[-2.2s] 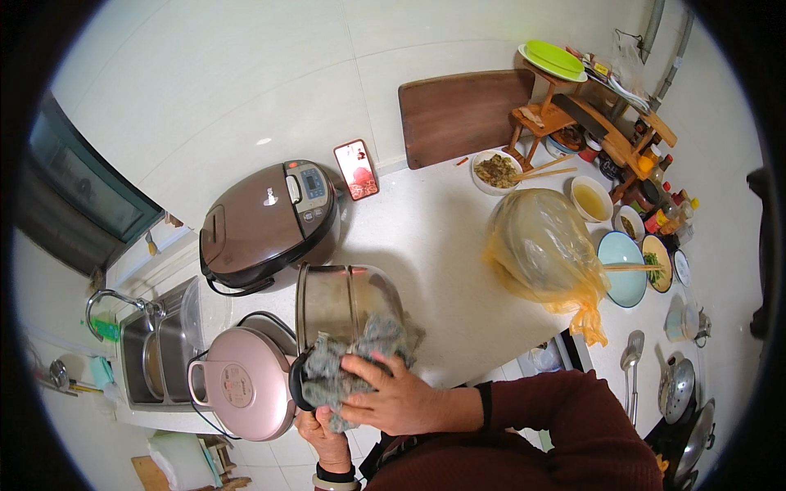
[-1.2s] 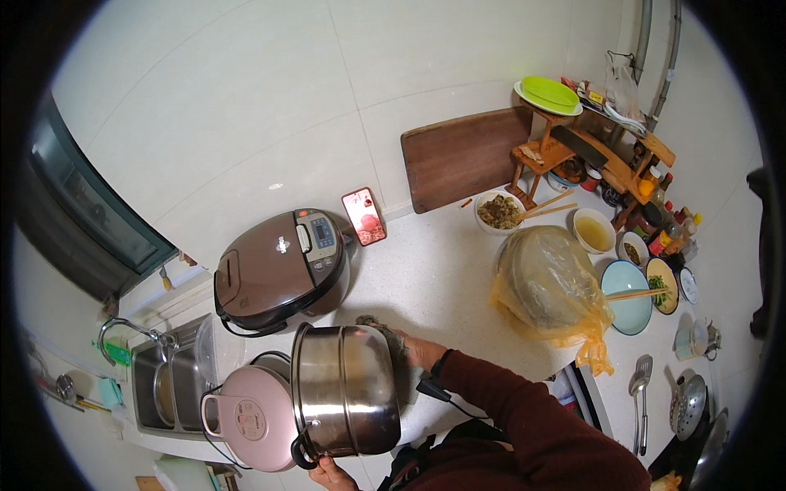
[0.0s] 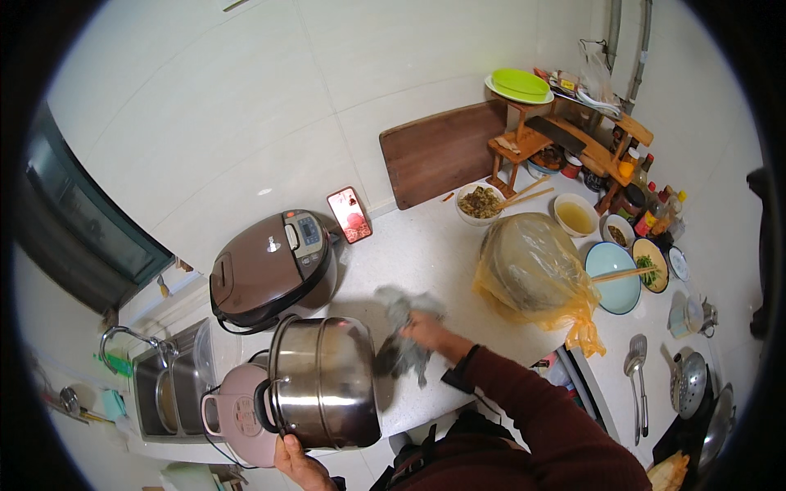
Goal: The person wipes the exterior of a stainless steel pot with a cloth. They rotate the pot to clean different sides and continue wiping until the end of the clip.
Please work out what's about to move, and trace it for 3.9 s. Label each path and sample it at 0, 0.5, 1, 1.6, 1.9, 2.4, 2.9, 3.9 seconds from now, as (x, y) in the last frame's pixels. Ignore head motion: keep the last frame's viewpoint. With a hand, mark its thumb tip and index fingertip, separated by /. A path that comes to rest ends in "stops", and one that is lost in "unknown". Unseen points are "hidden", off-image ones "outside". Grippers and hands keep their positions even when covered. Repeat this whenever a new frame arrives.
stainless steel pot: (322, 382) (348, 387) (352, 391) (357, 380) (355, 368) (348, 358) stops
fluffy gray cloth: (403, 350) (359, 332) (339, 320) (347, 319) (344, 308) (358, 315) (353, 327) (349, 324)
small smooth gray rag: (411, 307) (446, 275) stops
left hand: (284, 435)/(298, 440) (310, 409)/(316, 432) (313, 410)/(318, 433) (337, 409)/(331, 403) (315, 416)/(320, 410) (321, 404)/(325, 410) (320, 399)/(325, 408) (320, 402)/(327, 424)
right hand: (400, 333)/(399, 321) (362, 377)/(346, 345) (339, 360)/(328, 335) (351, 363)/(333, 331) (350, 339)/(337, 305) (344, 355)/(334, 332) (345, 371)/(327, 351) (344, 353)/(321, 336)

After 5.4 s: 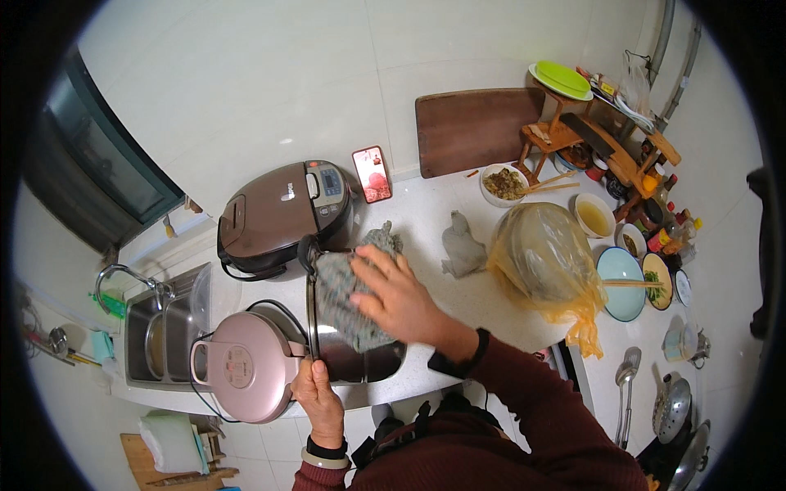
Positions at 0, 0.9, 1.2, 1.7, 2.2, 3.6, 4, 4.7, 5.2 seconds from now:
stainless steel pot: (354, 320) (353, 314) (352, 329) (329, 333) (333, 333) (327, 327) stops
fluffy gray cloth: (354, 292) (356, 318) (351, 324) (324, 330) (336, 327) (390, 337) (384, 364) (367, 283) (396, 377)
left hand: (316, 358)/(316, 383) (340, 379)/(337, 383) (335, 384)/(337, 387) (317, 380)/(318, 374) (302, 376)/(317, 378) (292, 367)/(302, 367) (289, 369)/(298, 380) stops
right hand: (359, 302)/(358, 267) (362, 346)/(345, 312) (340, 349)/(321, 309) (315, 342)/(294, 318) (331, 368)/(305, 342) (385, 358)/(375, 340) (379, 389)/(364, 355) (367, 276)/(355, 283) (393, 396)/(374, 383)

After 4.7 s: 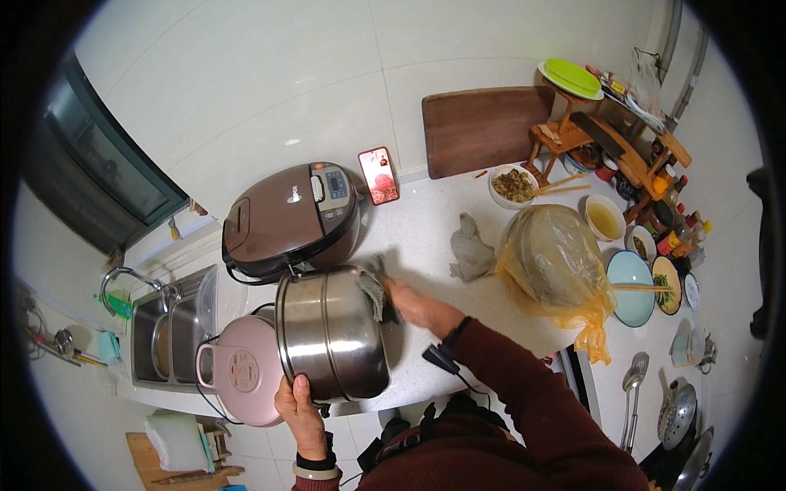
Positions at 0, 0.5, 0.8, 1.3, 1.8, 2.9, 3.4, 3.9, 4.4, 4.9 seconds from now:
stainless steel pot: (332, 335) (329, 335) (346, 327) (367, 341) (371, 335) (368, 319) (365, 337) (362, 334) (364, 331) (371, 312)
fluffy gray cloth: (373, 286) (402, 383) (366, 364) (376, 311) (368, 324) (377, 309) (393, 321) (383, 301) (384, 299) (380, 318)
left hand: (297, 374)/(306, 386) (298, 375)/(306, 388) (317, 384)/(323, 385) (336, 397)/(334, 399) (336, 394)/(332, 396) (354, 380)/(341, 374) (357, 385)/(347, 381) (344, 367)/(335, 358) stops
right hand: (374, 279)/(362, 286) (399, 403)/(380, 389) (361, 410)/(337, 379) (365, 288)/(357, 268) (344, 379)/(331, 331) (362, 323)/(347, 297) (384, 323)/(365, 295) (368, 288)/(361, 243) (368, 294)/(373, 247) (363, 372)/(351, 332)

